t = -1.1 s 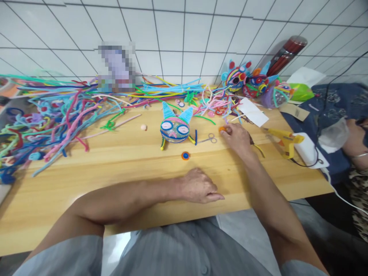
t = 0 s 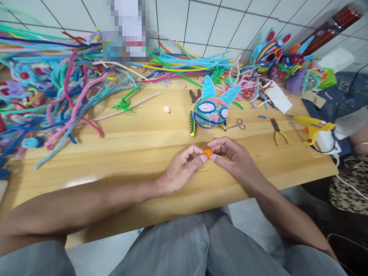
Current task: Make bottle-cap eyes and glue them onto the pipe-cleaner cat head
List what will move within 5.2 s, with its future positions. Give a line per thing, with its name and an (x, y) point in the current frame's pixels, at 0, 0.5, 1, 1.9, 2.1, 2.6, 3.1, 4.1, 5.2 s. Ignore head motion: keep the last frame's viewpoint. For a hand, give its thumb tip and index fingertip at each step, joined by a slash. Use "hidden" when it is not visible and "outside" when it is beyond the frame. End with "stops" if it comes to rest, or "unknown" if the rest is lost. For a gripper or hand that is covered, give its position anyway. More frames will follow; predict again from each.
orange coiled disc: (208, 153) (209, 155) (208, 149) (201, 157) (202, 159) (202, 158) (198, 154) (206, 155) (207, 158)
tiny blue pipe-cleaner piece: (262, 117) (262, 117) (262, 117) (262, 117) (262, 117) (262, 117) (262, 117) (249, 129) (204, 150)
left hand: (208, 156)/(201, 159) (210, 153)/(203, 156) (207, 149)/(202, 155) (200, 161)/(201, 154) (202, 160)/(201, 156) (200, 158)/(200, 157) (201, 160)/(200, 149) (207, 157)/(207, 157) (199, 152)/(201, 155)
right hand: (207, 156)/(208, 148) (210, 156)/(211, 147) (209, 151)/(210, 145) (219, 143)/(217, 145) (219, 143)/(217, 145) (219, 144)/(217, 146) (275, 128)/(256, 140) (254, 129)/(250, 130) (211, 148)/(211, 153)

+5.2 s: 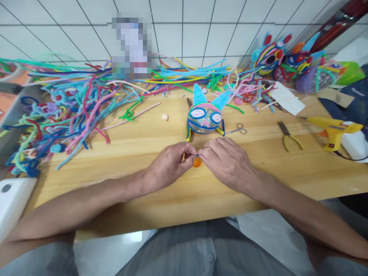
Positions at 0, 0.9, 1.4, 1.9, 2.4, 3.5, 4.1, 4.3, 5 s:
tiny blue pipe-cleaner piece: (197, 155) (224, 83) (213, 82) (212, 95) (213, 99) (216, 94) (211, 99) (213, 95) (212, 102)
left hand: (191, 157)/(193, 160) (228, 83)/(216, 94) (223, 59)/(208, 80) (205, 95)/(203, 102) (206, 98)/(202, 107) (220, 86)/(206, 100) (207, 93)/(203, 101) (215, 85)/(206, 98) (217, 100)/(203, 105)
right hand: (202, 153)/(203, 158) (239, 76)/(230, 82) (220, 83)/(219, 93) (223, 92)/(220, 102) (225, 98)/(223, 106) (221, 94)/(222, 102) (220, 97)/(219, 105) (215, 95)/(218, 104) (215, 100)/(217, 111)

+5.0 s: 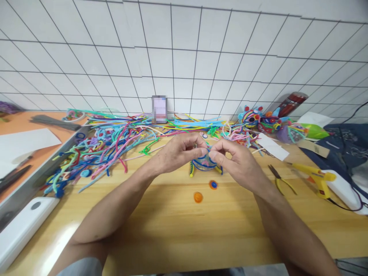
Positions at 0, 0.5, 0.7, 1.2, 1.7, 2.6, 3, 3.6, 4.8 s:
left hand: (210, 154)/(203, 154) (215, 148)/(207, 151) (214, 154)/(205, 155) (217, 149)/(208, 150) (216, 142)/(207, 149) (218, 150)/(207, 151) (220, 147)/(209, 151) (219, 153)/(210, 152) (218, 148)/(209, 152)

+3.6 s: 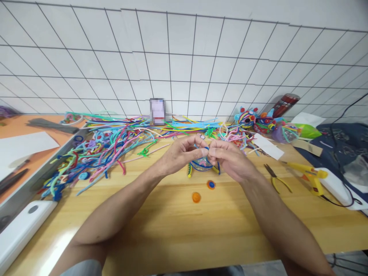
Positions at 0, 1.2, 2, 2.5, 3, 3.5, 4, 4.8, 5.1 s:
left hand: (213, 153)/(205, 152) (213, 148)/(205, 152) (209, 146)/(205, 149) (220, 152)/(208, 153) (215, 148)/(206, 152) (214, 146)/(207, 151) (216, 155)/(207, 155) (213, 151)/(208, 153) (217, 151)/(209, 154)
right hand: (205, 152)/(212, 158) (206, 148)/(210, 156) (201, 147)/(210, 156) (209, 147)/(209, 149) (207, 147)/(207, 148) (211, 144)/(210, 145) (209, 149)/(207, 148) stops

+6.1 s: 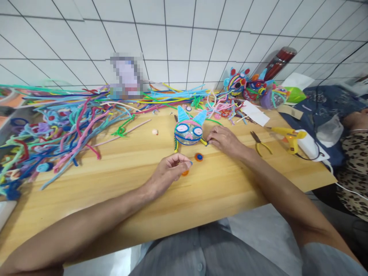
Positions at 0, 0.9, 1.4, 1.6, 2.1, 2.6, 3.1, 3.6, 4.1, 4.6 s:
tiny blue pipe-cleaner piece: (191, 163) (186, 160) (184, 159) (185, 159) (185, 159) (185, 159) hidden hidden hidden hidden
longer dark blue pipe-cleaner piece: (208, 142) (174, 156) (175, 157) (177, 157) (172, 158) (173, 158) (176, 161) (177, 159) stops
left hand: (194, 163)/(188, 165) (187, 160)/(185, 160) (188, 159)/(184, 160) (188, 159)/(185, 161) (187, 159)/(185, 161) (188, 159)/(185, 162) (189, 161)/(187, 164) (187, 160)/(186, 163) (188, 161)/(187, 165) (185, 159)/(183, 162)
right hand: (209, 139)/(207, 142) (192, 155)/(194, 159) (190, 157)/(191, 162) (190, 158)/(190, 162) (191, 157)/(191, 161) (191, 158)/(190, 161) (192, 160)/(191, 164) (192, 159)/(191, 163) (192, 159)/(190, 164) (190, 157)/(191, 160)

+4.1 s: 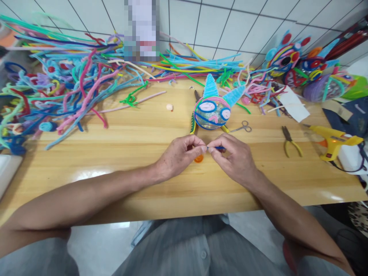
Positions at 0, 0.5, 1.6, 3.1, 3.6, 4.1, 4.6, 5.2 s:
longer dark blue pipe-cleaner piece: (217, 148) (220, 145) (208, 136) (224, 124) (239, 71) (235, 65) (244, 39) (247, 53)
left hand: (207, 148)/(204, 152) (207, 145)/(202, 149) (203, 137)/(200, 139) (232, 126)/(214, 129) (247, 65)/(226, 87) (234, 65)/(228, 70) (236, 39)/(228, 57) (246, 57)/(238, 64)
right hand: (212, 147)/(209, 152) (211, 144)/(212, 148) (210, 135)/(210, 141) (224, 125)/(227, 131) (242, 76)/(237, 89) (237, 74)/(240, 81) (248, 46)/(243, 60) (255, 57)/(251, 69)

